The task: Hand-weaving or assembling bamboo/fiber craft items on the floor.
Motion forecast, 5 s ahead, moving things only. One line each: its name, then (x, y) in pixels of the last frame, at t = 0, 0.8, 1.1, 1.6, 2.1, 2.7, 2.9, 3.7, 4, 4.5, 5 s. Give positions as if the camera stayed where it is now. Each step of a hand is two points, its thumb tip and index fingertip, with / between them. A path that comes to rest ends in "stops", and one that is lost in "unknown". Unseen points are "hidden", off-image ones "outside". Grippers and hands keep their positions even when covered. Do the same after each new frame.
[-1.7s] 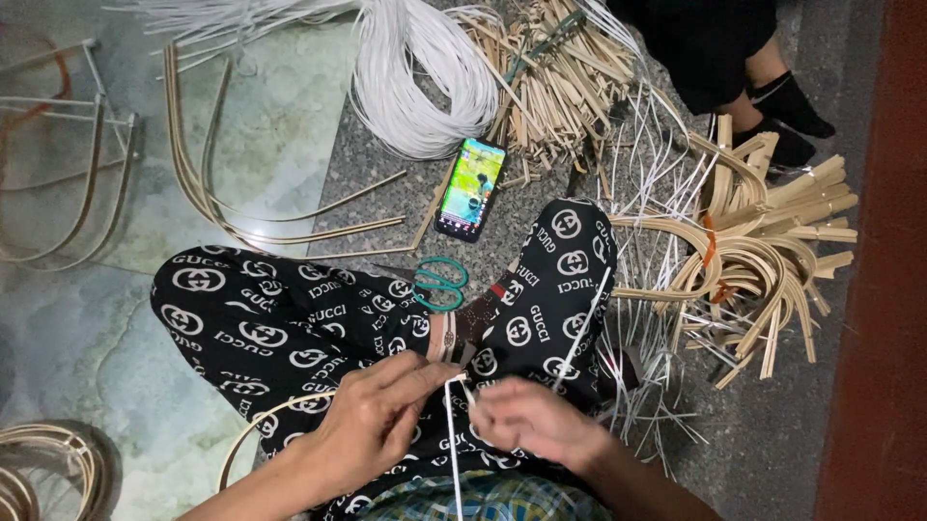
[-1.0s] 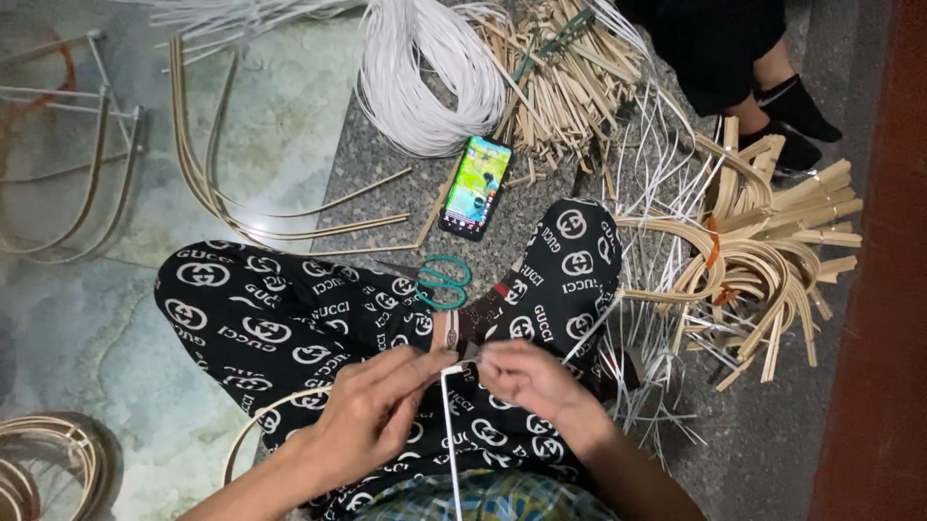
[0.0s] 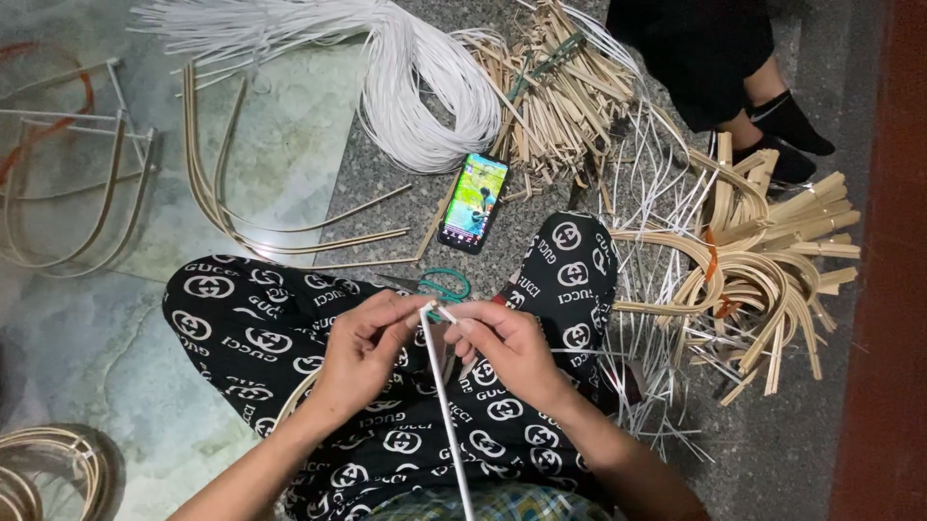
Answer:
bamboo arch frame with white-wrapped crossbar: (442, 405) (417, 394) (432, 401) (444, 410) (450, 418) (470, 420) (480, 397) (419, 423) (461, 437) (431, 453) (426, 449)
white binding strip: (543, 347) (504, 358) (579, 366) (480, 309) (446, 317) (447, 337) (490, 295) (410, 298) (410, 313) (334, 232) (298, 198)
left hand: (418, 323)/(434, 303) (388, 286)/(397, 274) (397, 296)/(409, 282) (413, 312)/(425, 297) (422, 325)/(438, 310) (448, 337)/(464, 337) (452, 324)/(467, 318) (443, 343)/(462, 328) (460, 375)/(477, 378) (469, 395)/(493, 394) (477, 393)/(503, 392)
right hand: (464, 325)/(446, 314) (526, 383)/(522, 379) (619, 336)/(612, 339) (459, 312)/(457, 306) (444, 326)/(443, 309) (455, 338)/(449, 335) (603, 247)/(587, 250) (487, 343)/(497, 361) (465, 334)/(450, 325) (395, 315)/(408, 316) (348, 249)/(355, 245)

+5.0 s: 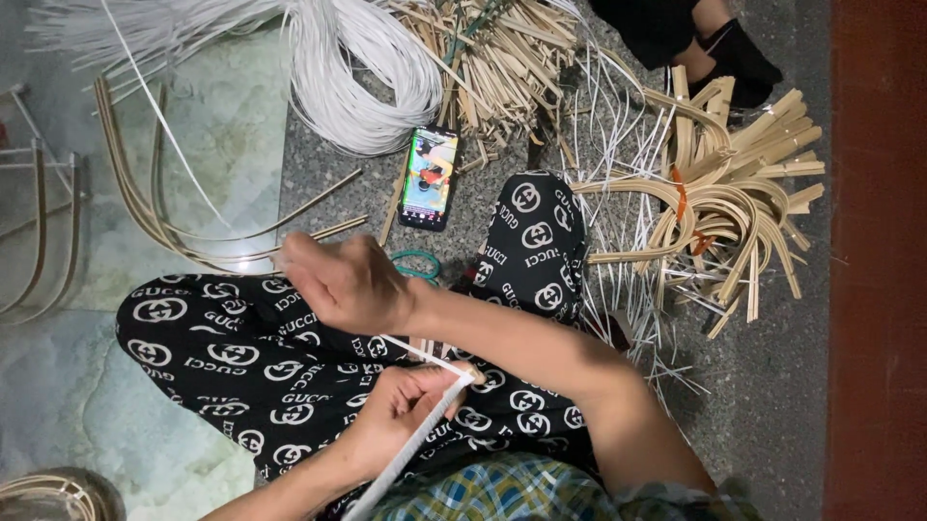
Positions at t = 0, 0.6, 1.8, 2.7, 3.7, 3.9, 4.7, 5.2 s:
bamboo arch frame with white-wrapped crossbar: (408, 452) (240, 280) (78, 167) (140, 186) outside stops
green-handled scissors: (414, 265) (414, 265) (397, 282) (371, 358) (400, 300) (389, 294) stops
long curved bamboo strip: hidden hidden hidden (132, 257) (162, 247) (145, 239) (71, 170) (179, 241)
white binding strip: (225, 220) (413, 212) (258, 239) hidden hidden hidden hidden hidden
left hand: (453, 387)/(480, 381) (193, 241)/(231, 218) (152, 285)/(135, 271) (249, 305)/(250, 293) (281, 214)/(284, 206) (267, 203)/(269, 188) (189, 229)/(189, 192) (297, 271)/(301, 243)
right hand: (290, 263)/(295, 257) (499, 148)/(479, 178) (417, 293)/(407, 264) (358, 354)/(368, 357) (400, 295)/(404, 278) (457, 273)/(447, 256) (524, 142)/(521, 132) (495, 111)/(502, 107)

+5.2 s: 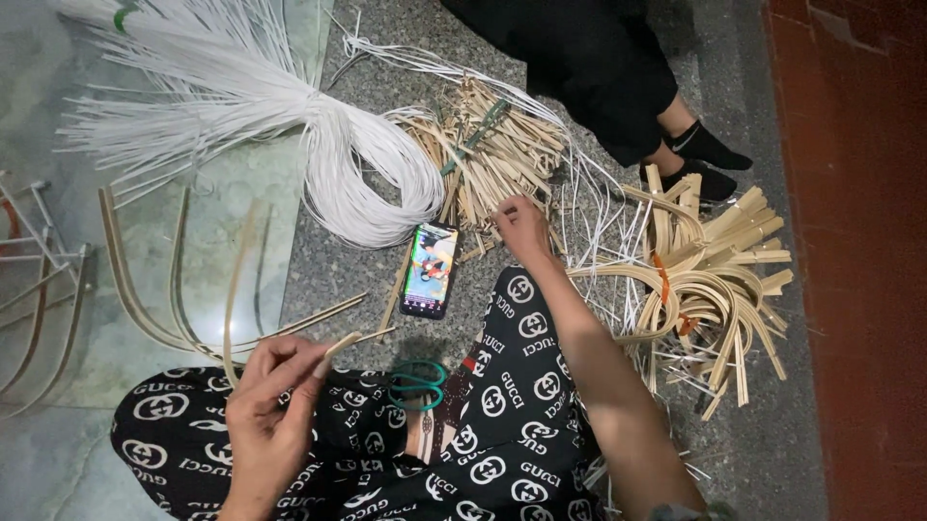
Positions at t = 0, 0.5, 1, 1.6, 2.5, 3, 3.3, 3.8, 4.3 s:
long curved bamboo strip: (229, 347) (146, 388) (138, 455) (148, 452) outside outside outside outside outside
short straight bamboo stick: hidden (425, 302) (297, 399) (309, 387) (317, 456) (252, 475) (247, 468) (189, 484) hidden
white binding strip: hidden hidden hidden hidden hidden hidden (411, 190) (429, 183) outside
left hand: (323, 369)/(328, 344) (346, 406)/(352, 379) (345, 454)/(345, 421) (349, 455)/(353, 429) (336, 463)/(329, 453) (304, 459)/(301, 441) (285, 454)/(282, 432) (243, 465)/(235, 447) outside/(352, 519)
right hand: (495, 215)/(501, 211) (448, 305)/(439, 296) (394, 410)/(379, 403) (377, 434)/(363, 424) (372, 414)/(359, 391) (408, 196)/(409, 189) (412, 182)/(412, 177) (453, 189)/(453, 191) (610, 317)/(601, 311)

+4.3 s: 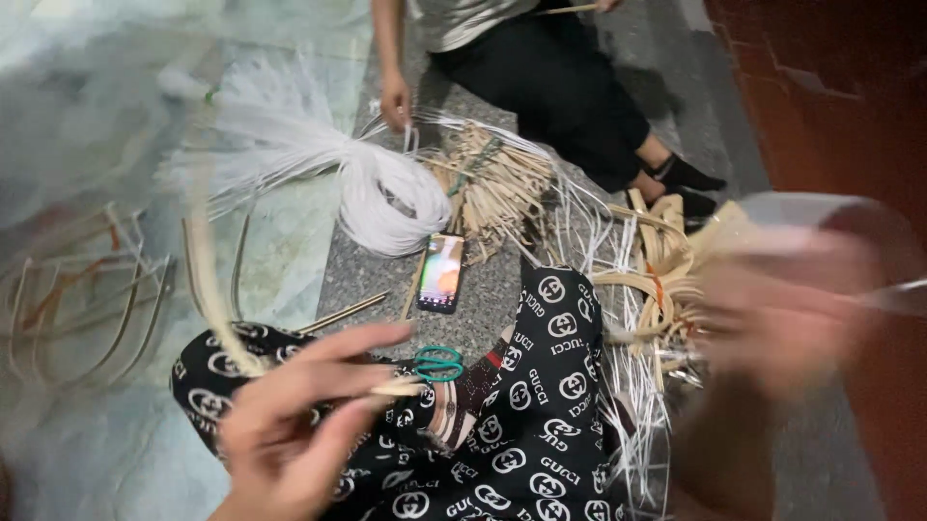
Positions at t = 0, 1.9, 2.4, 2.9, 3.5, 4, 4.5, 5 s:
long curved bamboo strip: (217, 311) outside outside (66, 447) (184, 438) (190, 439) (115, 415) (185, 383)
white binding strip: (797, 210) hidden (172, 259) outside (239, 415) (255, 414) (352, 311) (339, 348)
left hand: (366, 393)/(377, 372) outside outside (235, 386)/(244, 374) (395, 432)/(395, 428) (412, 436)/(411, 435) (330, 399)/(337, 391) (315, 375)/(314, 350)

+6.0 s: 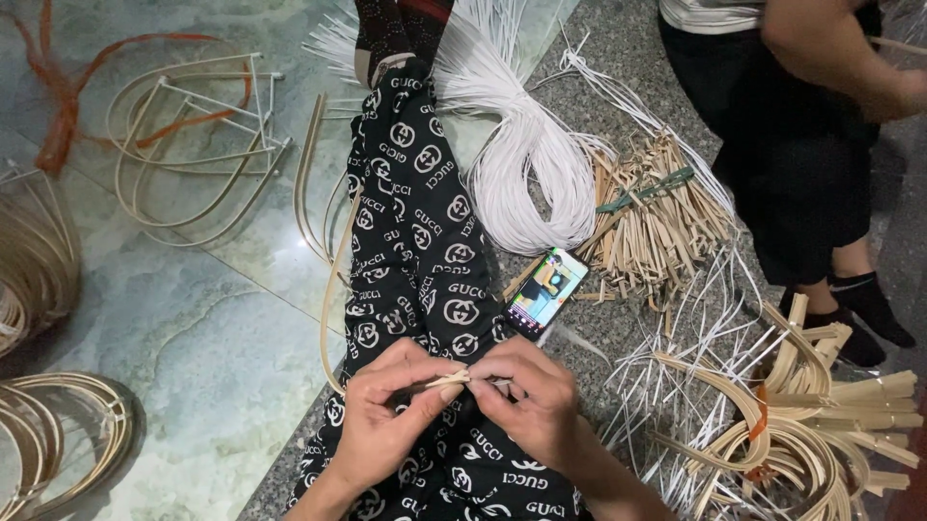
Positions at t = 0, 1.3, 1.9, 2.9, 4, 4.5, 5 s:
long curved bamboo strip: (324, 333) (318, 308) (317, 302) (298, 288) (269, 315) (243, 309) (232, 306)
short straight bamboo stick: hidden hidden hidden (414, 374) hidden hidden (346, 426)
white binding strip: (485, 381) (496, 359) (503, 401) (499, 342) (417, 413) (458, 360) (433, 419)
left hand: (450, 392)/(459, 368) (476, 397)/(477, 387) (494, 374)/(504, 355) (487, 400)/(496, 381) (433, 433)/(424, 398) unknown
right hand: (473, 382)/(474, 369) (500, 348)/(512, 345) (481, 444)/(507, 452) (508, 326)/(509, 349) (423, 404)/(409, 395) (278, 440)/(256, 425) (493, 404)/(498, 388)

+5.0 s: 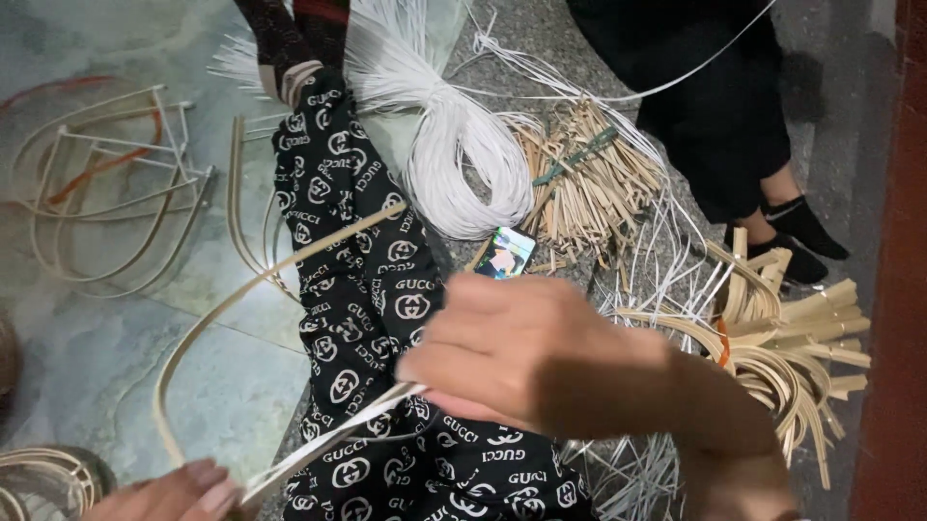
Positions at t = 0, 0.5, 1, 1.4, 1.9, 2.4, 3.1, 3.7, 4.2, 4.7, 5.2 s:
long curved bamboo strip: (181, 350) (226, 251) (328, 191) (322, 232) (316, 226) (287, 234) (309, 219) (294, 235) (304, 228) (291, 241) (298, 230)
short straight bamboo stick: (326, 446) (382, 331) (353, 200) (396, 240) (422, 237) (406, 289) (429, 241) (386, 271) (417, 247) (381, 285) (402, 256)
white binding strip: (355, 420) (538, 240) (387, 305) (372, 331) (337, 360) (380, 267) (330, 336) (389, 282) (317, 340) (374, 259) (312, 352)
left hand: (216, 504)/(221, 472) (190, 431)/(182, 410) (249, 305)/(251, 294) (333, 360)/(333, 340) (360, 370)/(357, 346) (328, 360)/(324, 341) (345, 361)/(341, 338) (304, 364)/(308, 338) (331, 364)/(328, 334) (304, 360)/(298, 341) (326, 365)/(321, 335)
right hand: (417, 392)/(418, 375) (613, 217)/(598, 212) (751, 323)/(749, 310) (368, 356)/(355, 321) (338, 364)/(337, 346) (424, 195)/(424, 189) (327, 322)/(328, 312) (420, 246)/(408, 244) (316, 324)/(316, 311) (447, 156)/(441, 150) (318, 346)/(314, 331)

